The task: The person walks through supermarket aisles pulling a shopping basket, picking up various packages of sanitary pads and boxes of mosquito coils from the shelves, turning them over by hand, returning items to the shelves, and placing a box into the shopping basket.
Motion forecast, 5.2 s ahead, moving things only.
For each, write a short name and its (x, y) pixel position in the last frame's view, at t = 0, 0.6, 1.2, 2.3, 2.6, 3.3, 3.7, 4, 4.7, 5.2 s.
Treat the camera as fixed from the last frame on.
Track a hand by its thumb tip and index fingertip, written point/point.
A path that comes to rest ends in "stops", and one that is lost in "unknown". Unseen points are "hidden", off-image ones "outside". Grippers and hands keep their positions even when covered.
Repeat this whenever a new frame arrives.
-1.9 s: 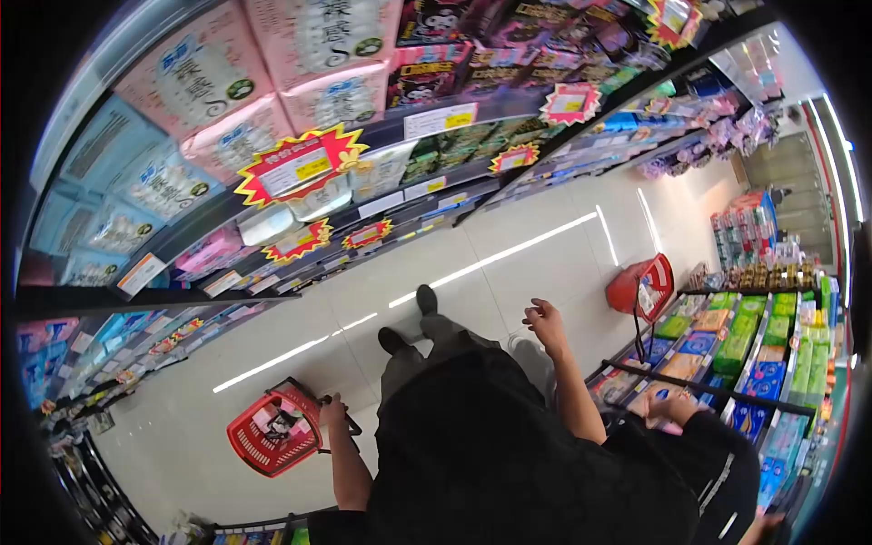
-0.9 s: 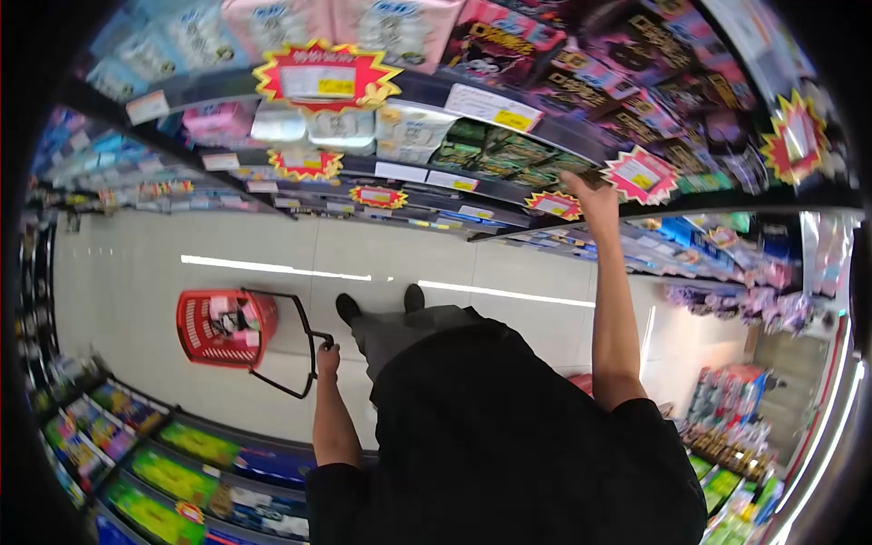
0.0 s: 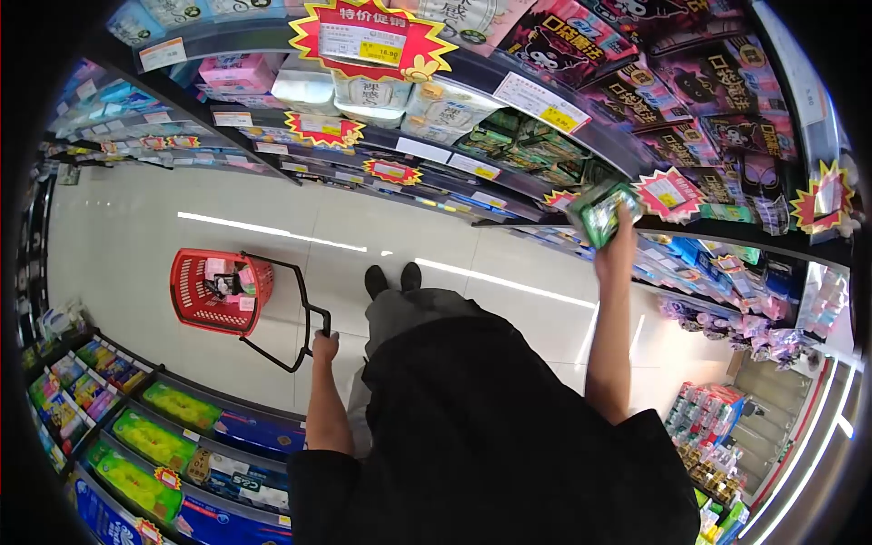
red shopping basket: (221, 292) (269, 282) (335, 282) (324, 282) (317, 284) (474, 348) (520, 348) (549, 348) (545, 332) (613, 359)
green and black sanitary pad pack: (605, 211) (568, 251) (619, 263) hidden hidden hidden hidden hidden hidden hidden
left hand: (336, 333)/(323, 332) (344, 279)/(337, 278) (388, 283)/(387, 284) (395, 288)/(389, 291) (379, 299)/(376, 296) (508, 327)/(501, 328) (559, 353)/(552, 352) (558, 348)/(551, 348) (553, 337)/(546, 338) (614, 362)/(608, 364)
right hand: (621, 207)/(613, 199) (591, 246)/(581, 231) (633, 268)/(624, 248) (595, 180)/(597, 171) (601, 250)/(614, 237) (507, 441)/(499, 440) (537, 456)/(530, 454) (557, 453)/(551, 452) (607, 429)/(602, 428) (651, 418)/(647, 418)

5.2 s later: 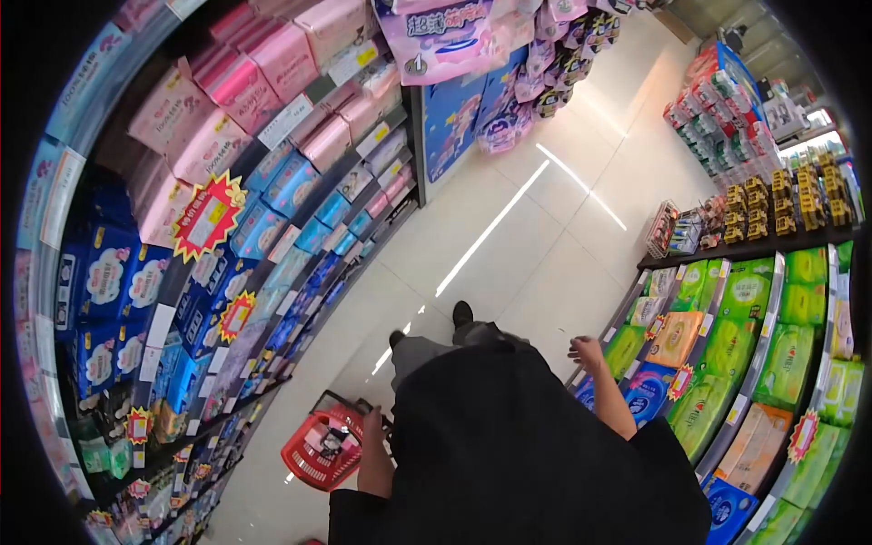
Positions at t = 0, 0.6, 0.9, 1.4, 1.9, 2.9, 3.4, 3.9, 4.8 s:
red shopping basket: (326, 447) (321, 441) (316, 441) (302, 360) stops
small pink and white sanitary pad pack: (324, 142) (324, 142) (324, 142) (324, 142) (333, 141) (448, 170) (421, 167) (414, 184) (451, 176)
left hand: (380, 406)/(381, 411) (402, 388)/(408, 391) (379, 386)/(372, 385) (345, 157)/(319, 131) (330, 158)/(320, 133) (417, 157)/(422, 154) (410, 167)/(447, 167) (401, 174)/(448, 175) (422, 171)/(435, 175)
right hand: (571, 341)/(571, 341) (560, 341)/(562, 341) (560, 313)/(561, 312) (566, 334)/(566, 334) (523, 346)/(523, 347) (473, 176)/(473, 159) (448, 227)/(443, 177) (449, 242)/(435, 199) (457, 213)/(485, 166)

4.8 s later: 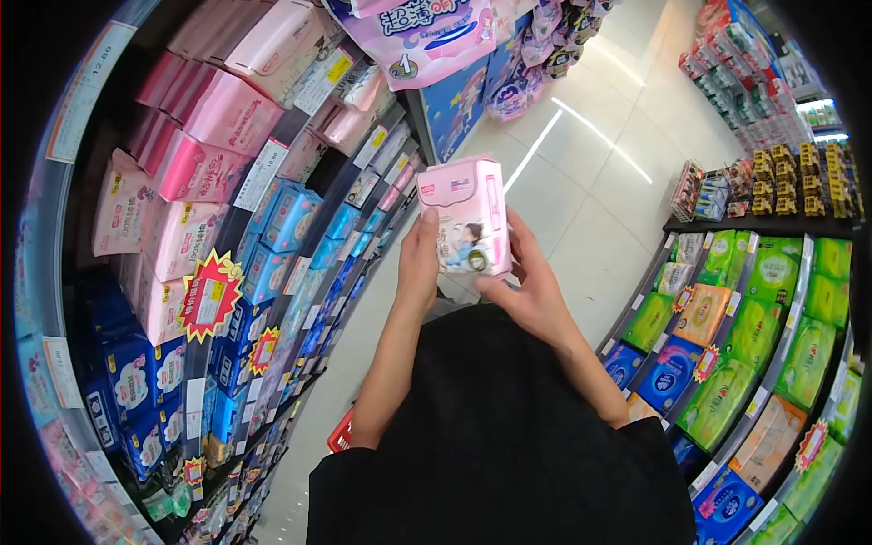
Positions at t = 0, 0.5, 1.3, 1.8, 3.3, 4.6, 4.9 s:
small pink and white sanitary pad pack: (465, 218) (474, 229) (468, 239) (470, 238) (321, 163) (335, 174) (332, 166)
left hand: (430, 212)/(446, 204) (421, 214)/(442, 199) (423, 195)/(440, 193) (407, 208)/(432, 201) (324, 185)/(298, 184) (361, 221)/(339, 192) (338, 196)/(314, 166)
right hand: (477, 281)/(505, 209) (505, 250)/(496, 220) (526, 235)/(471, 278) (517, 235)/(495, 227) (605, 267)/(580, 275) (419, 180)/(422, 192) (349, 160)/(340, 171)

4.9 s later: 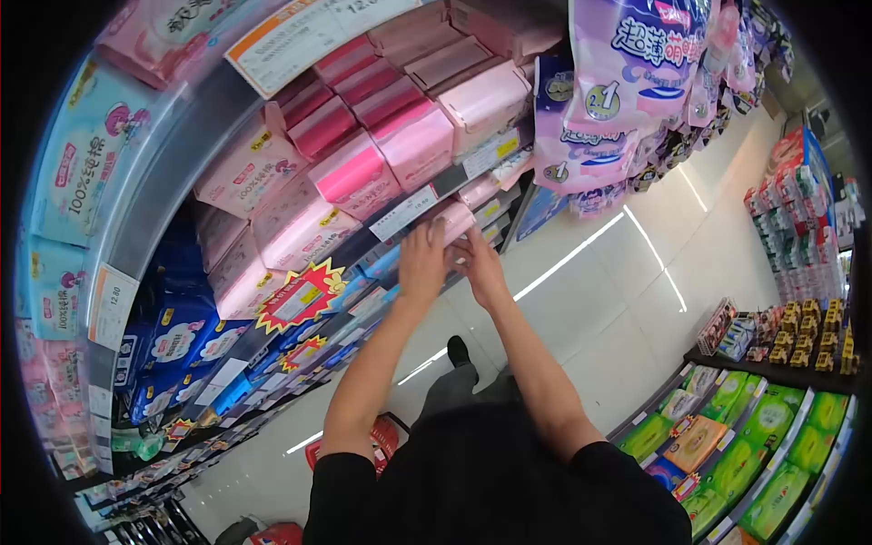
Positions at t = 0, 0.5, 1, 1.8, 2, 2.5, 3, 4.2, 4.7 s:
left hand: (448, 253)/(441, 218) (434, 224)/(424, 204) (442, 235)/(425, 206) (435, 217)/(425, 201) (440, 221)/(424, 198) (438, 227)/(425, 200) (448, 224)/(429, 193) (439, 232)/(428, 208) (424, 304)/(409, 280)
right hand: (476, 228)/(457, 230) (580, 353)/(573, 355) (564, 433)/(557, 436) (583, 452)/(577, 454) (583, 449)/(577, 452) (585, 446)/(579, 448) (584, 444)/(578, 446) (581, 439)/(577, 441) (565, 425)/(569, 420)

